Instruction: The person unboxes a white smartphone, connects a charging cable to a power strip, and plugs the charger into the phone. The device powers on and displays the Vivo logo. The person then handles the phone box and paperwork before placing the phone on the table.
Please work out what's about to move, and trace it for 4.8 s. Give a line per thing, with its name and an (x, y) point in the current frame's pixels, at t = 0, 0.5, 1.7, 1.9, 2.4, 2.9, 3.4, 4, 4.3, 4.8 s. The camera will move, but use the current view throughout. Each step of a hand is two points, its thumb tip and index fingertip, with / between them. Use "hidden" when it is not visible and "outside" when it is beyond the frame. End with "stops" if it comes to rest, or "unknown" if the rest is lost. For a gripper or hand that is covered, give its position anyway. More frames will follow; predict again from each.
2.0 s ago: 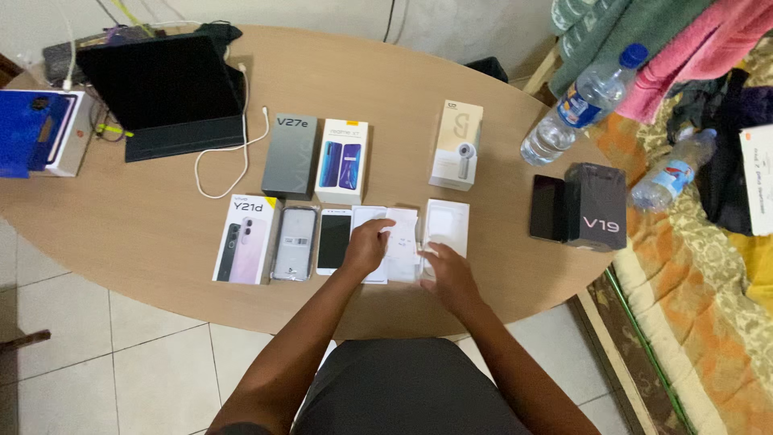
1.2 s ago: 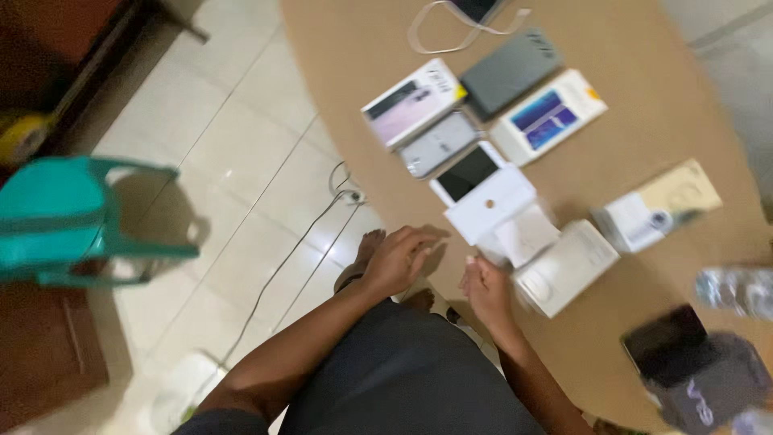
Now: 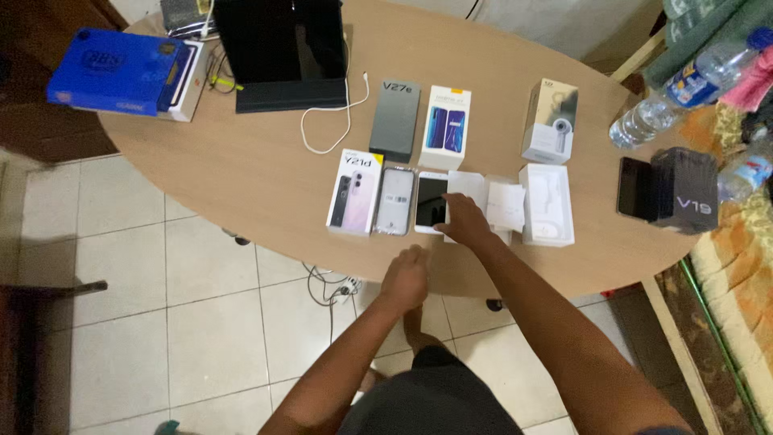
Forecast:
white smartphone: (431, 202) (442, 212) (101, 173) (93, 169) (153, 119) (161, 80) (180, 86) (198, 128) (183, 102) (108, 91)
white charger with purple-tied dark cable: hidden hidden hidden hidden (197, 35) (197, 35) (221, 38) (217, 56) (142, 23) (197, 80)
left hand: (420, 279)/(423, 256) (443, 273)/(439, 244) (34, 245)/(11, 205) (77, 229)/(47, 190) (87, 120)/(90, 97) (92, 72)/(108, 53) (210, 70)/(220, 75) (217, 53)/(220, 45) (133, 46)/(132, 44) (180, 34)/(194, 52)
right hand: (437, 229)/(445, 196) (446, 218)/(437, 171) (28, 166)/(43, 161) (51, 127)/outside (137, 100)/(125, 103) (158, 45)/(130, 39) (165, 52)/(167, 46) (189, 99)/(195, 93) (186, 71)/(164, 66) (78, 55)/(87, 60)

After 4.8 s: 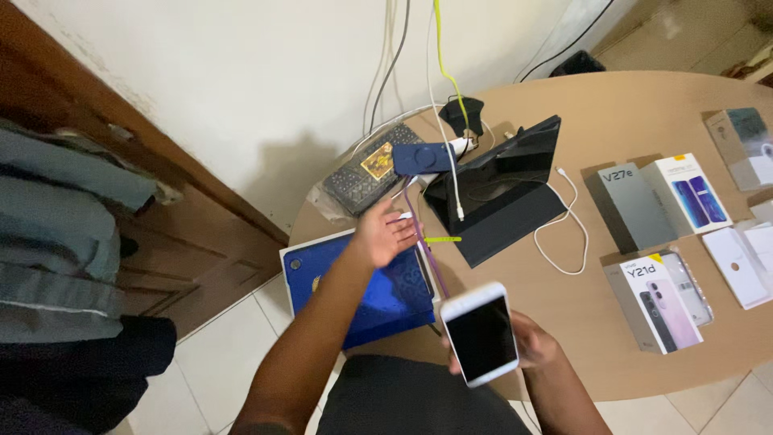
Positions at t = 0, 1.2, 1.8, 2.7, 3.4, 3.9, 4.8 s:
white smartphone: (481, 335) (490, 293) (560, 340) outside outside outside outside
white charger with purple-tied dark cable: (420, 242) (433, 267) (448, 289) (490, 343) (452, 332) stops
white power adapter with black cord: hidden hidden hidden hidden (649, 402) (657, 409) (671, 423)
white power strip: hidden hidden hidden hidden (542, 354) (542, 354) (618, 420)
left hand: (392, 203)/(404, 212) (462, 304)/(477, 324) (463, 275)/(468, 273) outside outside (545, 378)/(538, 379) (604, 430)/(592, 407)
right hand: (542, 337)/(456, 317) (541, 262)/(466, 267) (602, 327)/(548, 323) outside outside outside/(645, 432) outside

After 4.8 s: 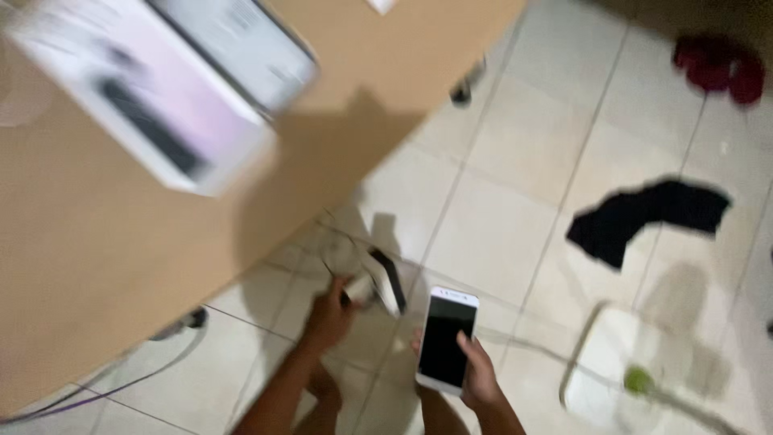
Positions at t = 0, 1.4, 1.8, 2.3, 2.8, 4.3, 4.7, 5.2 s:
white smartphone: (447, 340) (88, 274) stops
white power adapter with black cord: (358, 289) hidden outside hidden hidden outside outside (210, 404)
white power strip: (384, 280) outside (277, 428) (385, 318) (433, 311) (350, 316) (372, 274) (367, 275)
left hand: (360, 303)/(351, 280) outside outside outside unknown
right hand: (458, 338)/(434, 323) outside (185, 393)/(204, 421) (354, 255)/(320, 275) (404, 266)/(382, 234) (387, 347)/(388, 333) (382, 298)/(379, 285) (360, 253)/(364, 249)

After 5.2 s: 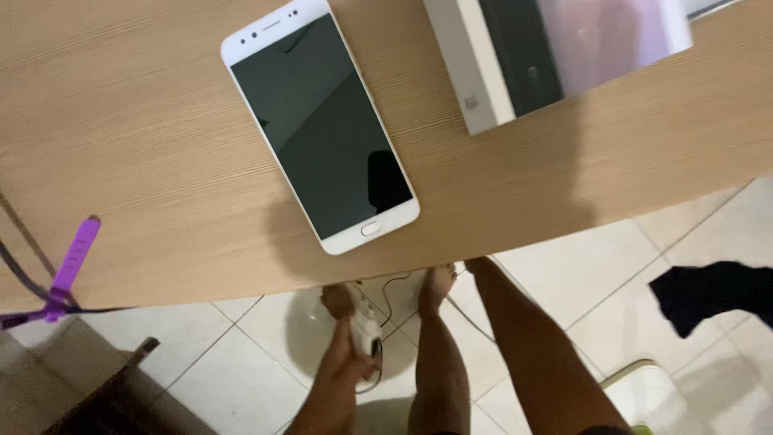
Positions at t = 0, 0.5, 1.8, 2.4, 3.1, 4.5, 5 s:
white power adapter with black cord: (364, 329) outside hidden hidden hidden hidden hidden
left hand: (372, 360)/(354, 304) outside unknown
right hand: (443, 224)/(445, 221) (363, 426)/(347, 434) unknown

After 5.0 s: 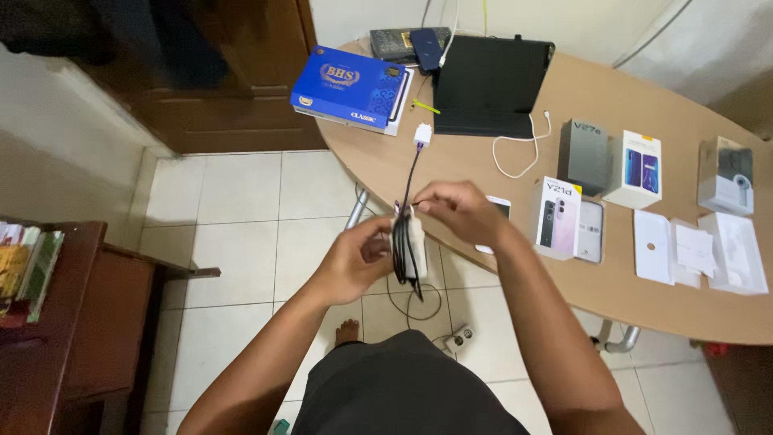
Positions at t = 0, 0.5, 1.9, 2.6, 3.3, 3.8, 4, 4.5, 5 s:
white power adapter with black cord: (408, 248) (315, 218) outside outside outside outside outside outside hidden
left hand: (396, 263)/(404, 231) (318, 233)/(302, 207) outside outside outside outside outside outside (130, 349)/(128, 330)
right hand: (417, 206)/(415, 210) (373, 269)/(376, 267) outside outside outside outside outside outside/(30, 389) (243, 364)/(250, 351)

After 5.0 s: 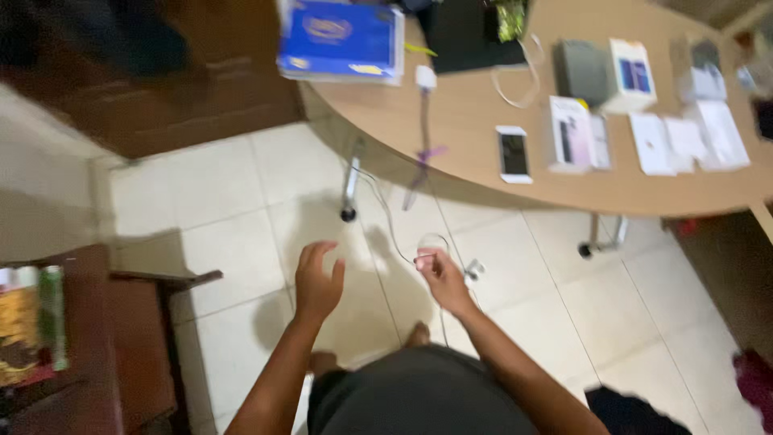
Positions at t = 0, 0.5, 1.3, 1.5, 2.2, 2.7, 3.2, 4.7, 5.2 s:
white smartphone: (513, 155) (513, 155) (513, 155) (513, 155) (513, 155) (513, 155) (514, 171) (752, 187) (759, 198)
white charger with purple-tied dark cable: (425, 127) (425, 127) (429, 139) (443, 134) (436, 185) (423, 198) (441, 173) (538, 191) (533, 196)
left hand: (340, 260)/(334, 244) (461, 203)/(461, 198) (441, 166)/(436, 163) (444, 168)/(443, 166) (505, 250)/(500, 253) (485, 226)/(483, 228) (494, 205)/(495, 205) (703, 245)/(683, 265) (702, 253)/(685, 272)
right hand: (423, 261)/(419, 252) (537, 245)/(537, 251) (539, 183)/(552, 174) (557, 193)/(562, 185) (536, 277)/(532, 288) (520, 213)/(531, 206) (510, 174)/(508, 167) (768, 207)/(755, 168) (770, 218)/(757, 182)

